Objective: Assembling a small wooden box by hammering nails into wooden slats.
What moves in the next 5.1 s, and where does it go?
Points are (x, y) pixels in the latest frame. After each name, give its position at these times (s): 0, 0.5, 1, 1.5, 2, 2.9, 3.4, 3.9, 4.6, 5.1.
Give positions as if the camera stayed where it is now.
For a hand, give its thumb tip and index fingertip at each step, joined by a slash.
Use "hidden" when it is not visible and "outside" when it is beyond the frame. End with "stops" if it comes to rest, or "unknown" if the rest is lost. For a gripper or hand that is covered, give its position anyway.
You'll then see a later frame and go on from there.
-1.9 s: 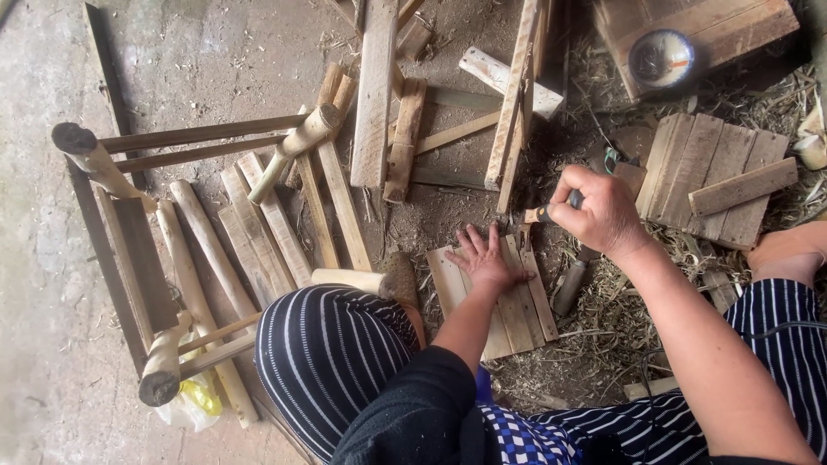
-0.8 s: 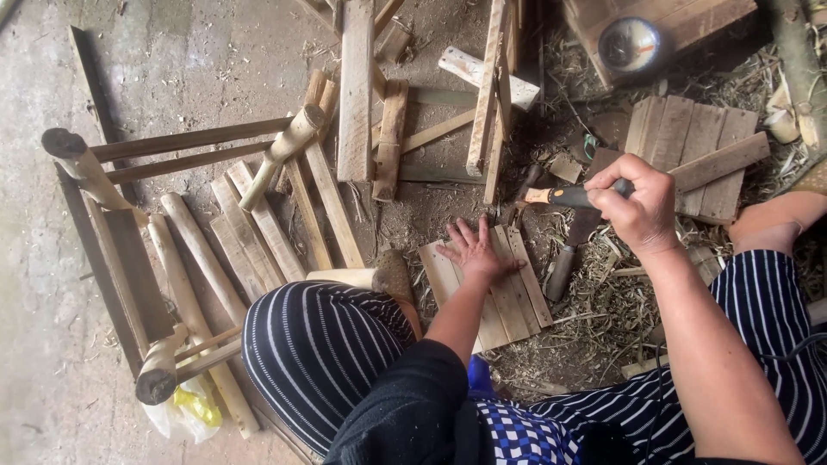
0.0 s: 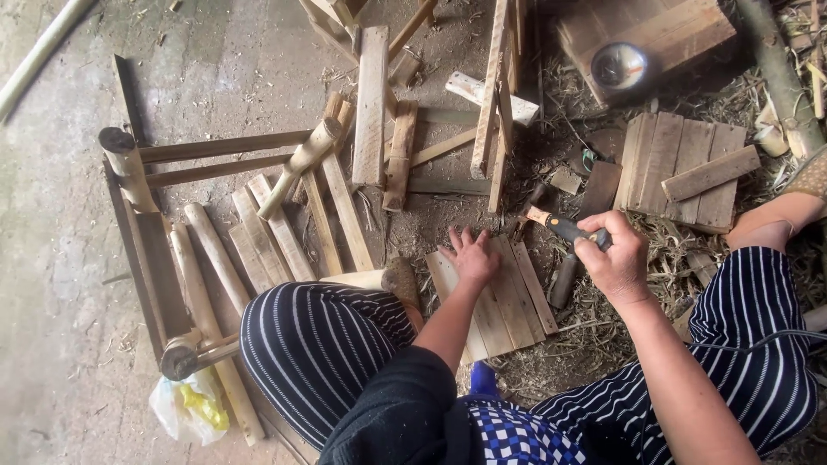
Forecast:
claw hammer with black and orange grip: (556, 223) (554, 255) (556, 245) (570, 255) (573, 272) (566, 270) (593, 260) (609, 249) stops
small metal nail: hidden hidden hidden hidden (506, 232) (505, 233) (497, 236) (489, 236) hidden hidden
left hand: (495, 257)/(488, 237) (504, 259)/(489, 238) (501, 254)/(488, 238) (491, 242)/(491, 227) (504, 244)/(512, 230) (507, 232)/(508, 231) (495, 233)/(497, 237) (486, 232)/(489, 227) (497, 239)/(492, 237) (496, 236)/(487, 235)
right hand: (582, 236)/(586, 232) (563, 287)/(560, 268) (556, 271)/(564, 253) (575, 315)/(578, 303) (584, 340)/(590, 328) (577, 344)/(588, 335) (596, 325)/(610, 322) (596, 307)/(608, 296) (604, 300)/(616, 293) (602, 301)/(615, 295)

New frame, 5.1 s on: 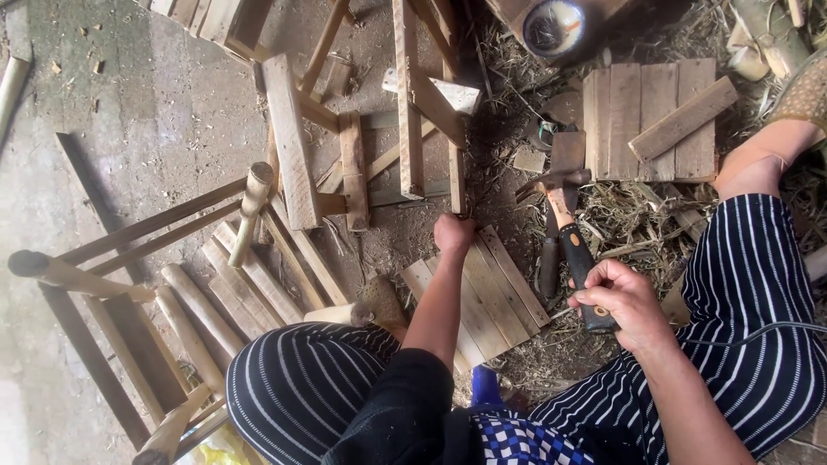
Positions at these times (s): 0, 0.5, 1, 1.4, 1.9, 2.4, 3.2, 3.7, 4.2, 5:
claw hammer with black and orange grip: (571, 238) (573, 240) (566, 238) (566, 237) (567, 237) (569, 239) (537, 258) (536, 264) (532, 245) (516, 233)
small metal nail: hidden (443, 234) (470, 230) hidden hidden hidden hidden hidden hidden hidden
left hand: (471, 227)/(463, 227) (436, 221)/(436, 216) (464, 228)/(469, 219) (525, 109)/(540, 105) outside (486, 219)/(483, 210) (512, 269)/(465, 232) (510, 267)/(464, 228) stops
right hand: (574, 293)/(586, 285) (581, 296)/(590, 289) (575, 293)/(581, 288) (571, 293)/(575, 289) (565, 299)/(576, 294) (559, 292)/(562, 268) (558, 315)/(554, 265) (571, 317)/(557, 268) (577, 296)/(555, 251) (544, 268)/(544, 271)

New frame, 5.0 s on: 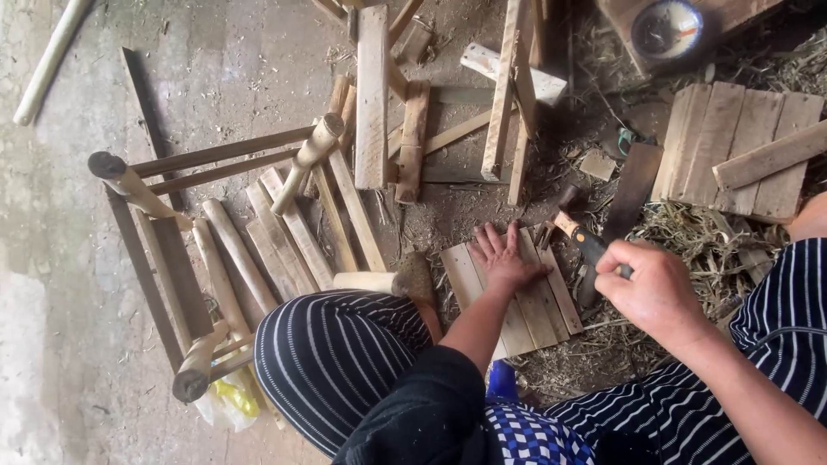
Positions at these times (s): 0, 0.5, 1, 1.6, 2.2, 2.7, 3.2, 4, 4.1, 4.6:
claw hammer with black and orange grip: (583, 238) (575, 229) (567, 217) (564, 228) (586, 210) (602, 211) (608, 236) (604, 242) (601, 239) (581, 238)
left hand: (549, 265)/(509, 224) (550, 269)/(510, 224) (549, 273)/(511, 227) (546, 272)/(511, 228) (550, 269)/(513, 226) (550, 270)/(517, 220) (537, 247)/(536, 244) (549, 268)/(506, 230) stops
right hand: (605, 279)/(606, 282) (598, 251)/(592, 254) (580, 224)/(582, 233) (565, 263)/(573, 274) (620, 197)/(620, 211) (628, 227)/(625, 248) (611, 267)/(623, 275) (626, 284)/(623, 283) (624, 282)/(619, 284) (604, 279)/(602, 290)

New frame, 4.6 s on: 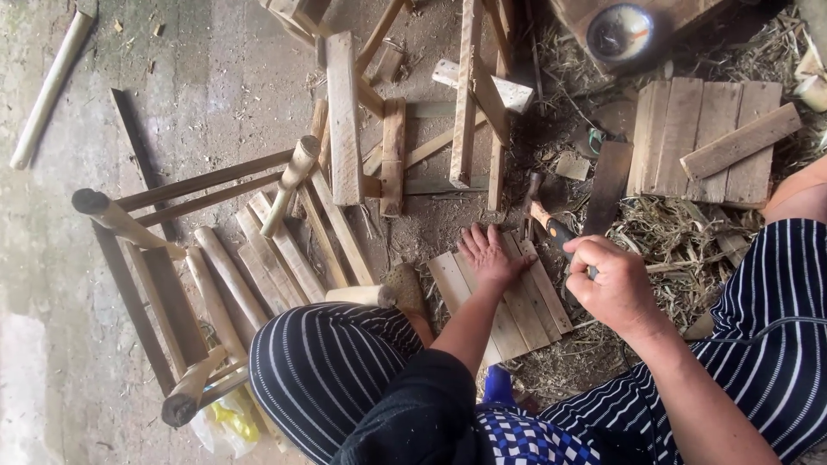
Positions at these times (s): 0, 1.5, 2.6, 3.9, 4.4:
claw hammer with black and orange grip: (554, 229) (545, 229) (572, 200) (582, 229) (572, 237)
left hand: (534, 260)/(492, 224) (534, 255)/(493, 222) (533, 256)/(488, 222) (513, 248)/(509, 234) (515, 237)/(511, 237)
right hand: (581, 267)/(579, 278) (564, 260)/(561, 262) (637, 174)/(640, 181) (633, 232)/(627, 234) (605, 248)/(604, 251)

